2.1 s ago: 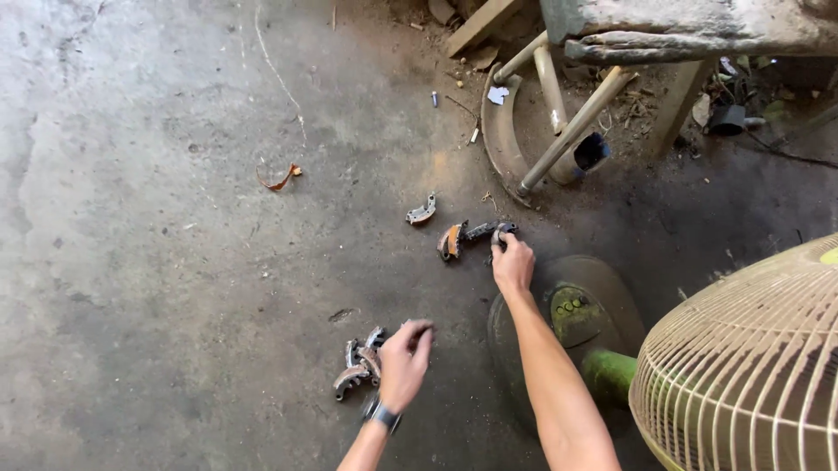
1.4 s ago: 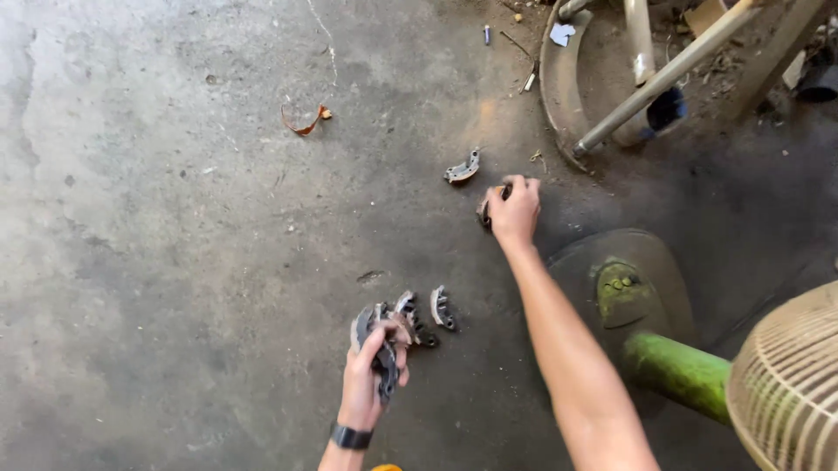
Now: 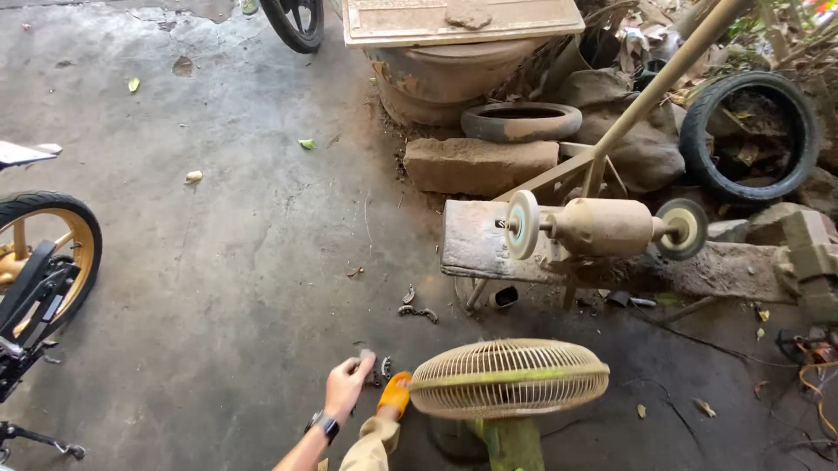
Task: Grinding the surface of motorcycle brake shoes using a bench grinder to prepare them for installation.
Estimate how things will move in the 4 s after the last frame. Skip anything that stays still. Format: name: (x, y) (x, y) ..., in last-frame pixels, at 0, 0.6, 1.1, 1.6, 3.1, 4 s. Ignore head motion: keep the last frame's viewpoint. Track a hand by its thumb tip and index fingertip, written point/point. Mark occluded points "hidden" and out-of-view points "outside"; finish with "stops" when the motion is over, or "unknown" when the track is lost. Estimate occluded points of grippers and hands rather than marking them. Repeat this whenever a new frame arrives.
curved metal brake shoe: hidden hidden (527, 334) (491, 302) (506, 299) (509, 298)
curved metal brake shoe: (365, 357) (415, 299) (451, 258) stops
left hand: (369, 358)/(368, 371) (478, 265)/(468, 256) (452, 273)/(455, 264) (493, 303)/(494, 304) (506, 305)/(508, 303) (509, 305)/(511, 304)

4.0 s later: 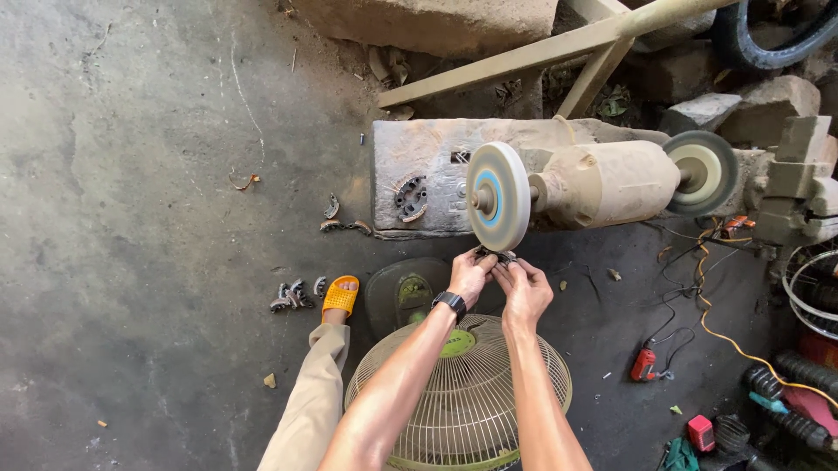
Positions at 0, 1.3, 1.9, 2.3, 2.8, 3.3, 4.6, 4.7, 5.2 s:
curved metal brake shoe: (496, 255) (499, 246) (488, 250) (454, 263) (491, 258) (478, 249) (488, 255) (483, 257) (472, 249)
left hand: (495, 256)/(496, 251) (494, 253)/(495, 246) (488, 256)/(488, 250) (453, 266)/(454, 251) (465, 265)/(462, 256) (458, 251)/(456, 251) (476, 260)/(473, 260) (475, 262)/(472, 261) (415, 264)/(408, 256)
right hand: (516, 263)/(516, 260) (516, 256)/(517, 252) (510, 253)/(516, 251) (474, 276)/(476, 262) (484, 263)/(480, 256) (481, 254)/(479, 246) (497, 254)/(491, 251) (495, 253)/(489, 252) (455, 251)/(452, 252)

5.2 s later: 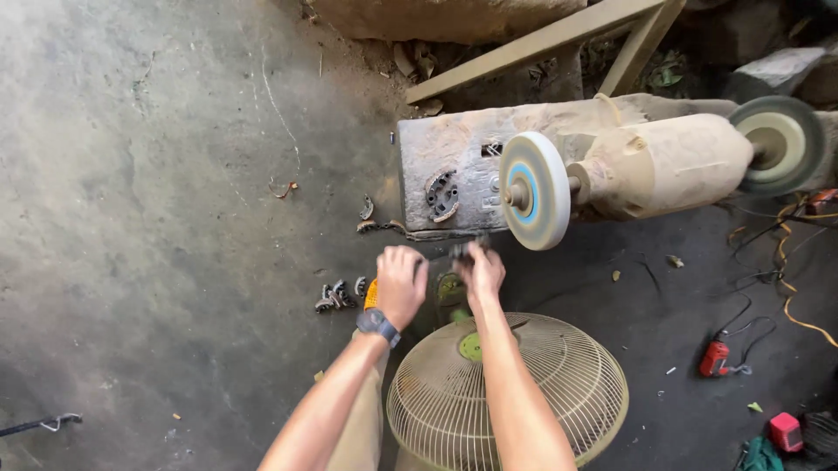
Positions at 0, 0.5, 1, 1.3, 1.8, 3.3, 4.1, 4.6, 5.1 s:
curved metal brake shoe: (469, 247) (444, 174) stops
curved metal brake shoe: (449, 207) (440, 185) (477, 262) (489, 246) (487, 241) (504, 246) (480, 258) (490, 264) (493, 247)
left hand: (427, 264)/(420, 256) (451, 211)/(449, 196) (468, 256)/(476, 256) (492, 254)/(490, 240) (488, 243)/(490, 238) (507, 248)/(510, 242) (483, 265)/(482, 245) (482, 269)/(476, 254) (484, 246)/(481, 247)
right hand: (471, 248)/(468, 249) (464, 263)/(462, 256) (488, 272)/(490, 266) (508, 260)/(508, 253) (510, 250)/(509, 244) (527, 254)/(528, 248) (502, 275)/(508, 258) (496, 269)/(492, 261) (506, 250)/(500, 245)

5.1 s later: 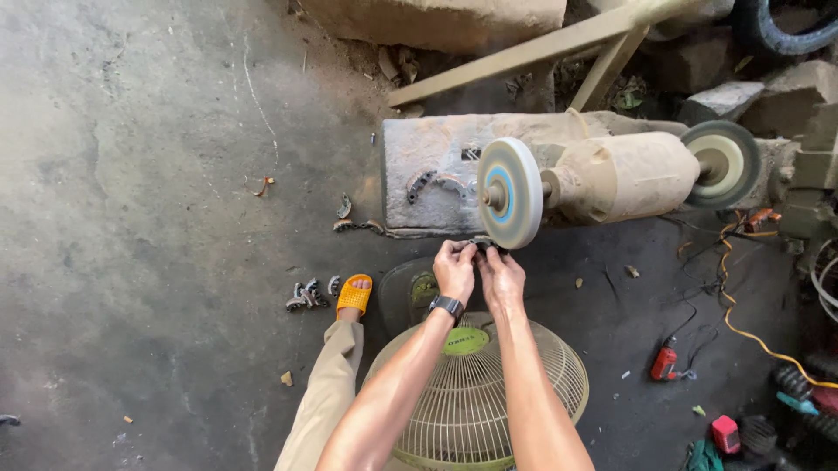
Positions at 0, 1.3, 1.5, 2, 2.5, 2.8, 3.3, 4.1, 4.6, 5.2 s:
curved metal brake shoe: (481, 245) (506, 250) (506, 247) (500, 246) (497, 244) (497, 245) (512, 245) (479, 265) (443, 216) (443, 216)
curved metal brake shoe: (419, 183) (419, 183) (419, 183) (419, 183) (419, 183) (419, 183) (419, 183) (419, 183) (468, 173) (485, 253)
left hand: (470, 244)/(467, 245) (486, 249)/(484, 248) (486, 248)/(485, 247) (483, 251)/(481, 252) (482, 253)/(479, 253) (483, 253)/(480, 253) (492, 254)/(488, 254) (433, 291)/(427, 282) (462, 179)/(460, 169) (484, 257)/(481, 245)
right hand: (491, 248)/(485, 244) (507, 255)/(505, 248) (509, 253)/(506, 246) (504, 251)/(501, 245) (503, 248)/(496, 244) (502, 247)/(496, 248) (513, 246)/(506, 245) (457, 254)/(451, 259) (473, 266)/(468, 264) (505, 263)/(503, 257)

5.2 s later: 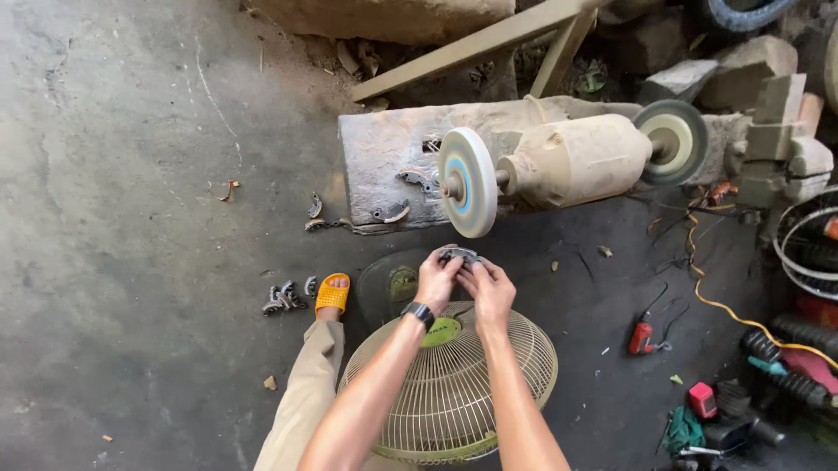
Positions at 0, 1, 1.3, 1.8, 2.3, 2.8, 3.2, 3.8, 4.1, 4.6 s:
curved metal brake shoe: (460, 254) (483, 244) (488, 247) (491, 244) (471, 240) (468, 263) (464, 253) (473, 247) (481, 243) (486, 247)
left hand: (459, 258)/(456, 246) (474, 245)/(477, 241) (481, 248)/(483, 246) (479, 245)/(479, 239) (462, 247)/(461, 237) (452, 268)/(443, 247) (443, 258)/(439, 256) (453, 249)/(451, 249) (459, 243)/(457, 244) (460, 245)/(458, 245)
right hand: (478, 263)/(477, 257) (491, 251)/(493, 245) (497, 255)/(500, 249) (498, 246)/(504, 244) (486, 250)/(487, 245) (467, 271)/(463, 264) (464, 259)/(459, 252) (475, 253)/(472, 246) (480, 248)/(480, 241) (481, 250)/(481, 243)

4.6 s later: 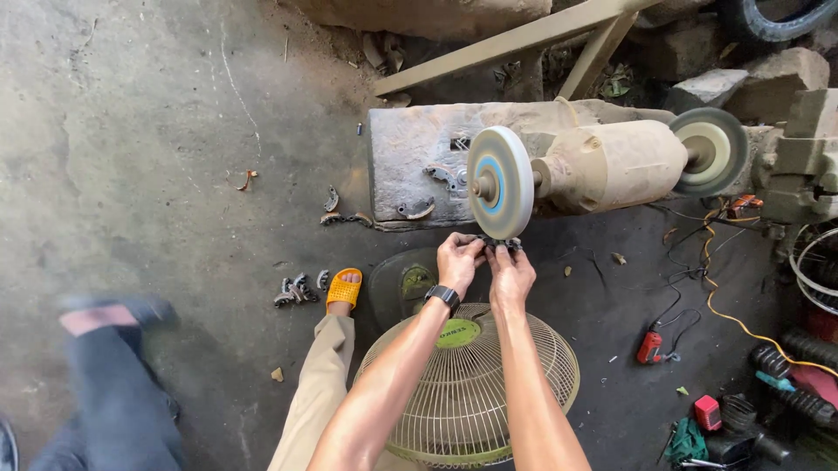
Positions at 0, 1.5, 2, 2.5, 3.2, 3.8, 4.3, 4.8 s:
curved metal brake shoe: (439, 174) (439, 174) (439, 174) (439, 174) (526, 178) (318, 403) (324, 323) hidden
curved metal brake shoe: (418, 211) (418, 211) (418, 211) (418, 211) (347, 357) (322, 410) (329, 325) hidden
curved metal brake shoe: (500, 242) (499, 244) (510, 244) (403, 256) (489, 290) (358, 403) (366, 287) (369, 284)
dark curved brake shoe: (360, 218) (360, 218) (360, 218) (360, 218) (360, 218) (360, 218) (360, 218) (377, 260)
left hand: (479, 240)/(476, 240) (488, 252)/(483, 251) (499, 254)/(493, 255) (416, 254)/(415, 256) (462, 186)/(457, 181) (316, 369)/(316, 360) (345, 297)/(342, 281) (379, 244)/(376, 230)
right hand: (501, 245)/(500, 239) (506, 241)/(499, 242) (516, 241)/(509, 244) (456, 257)/(454, 241) (486, 300)/(489, 288) (364, 406)/(357, 401) (378, 278)/(380, 277) (406, 243)/(414, 227)

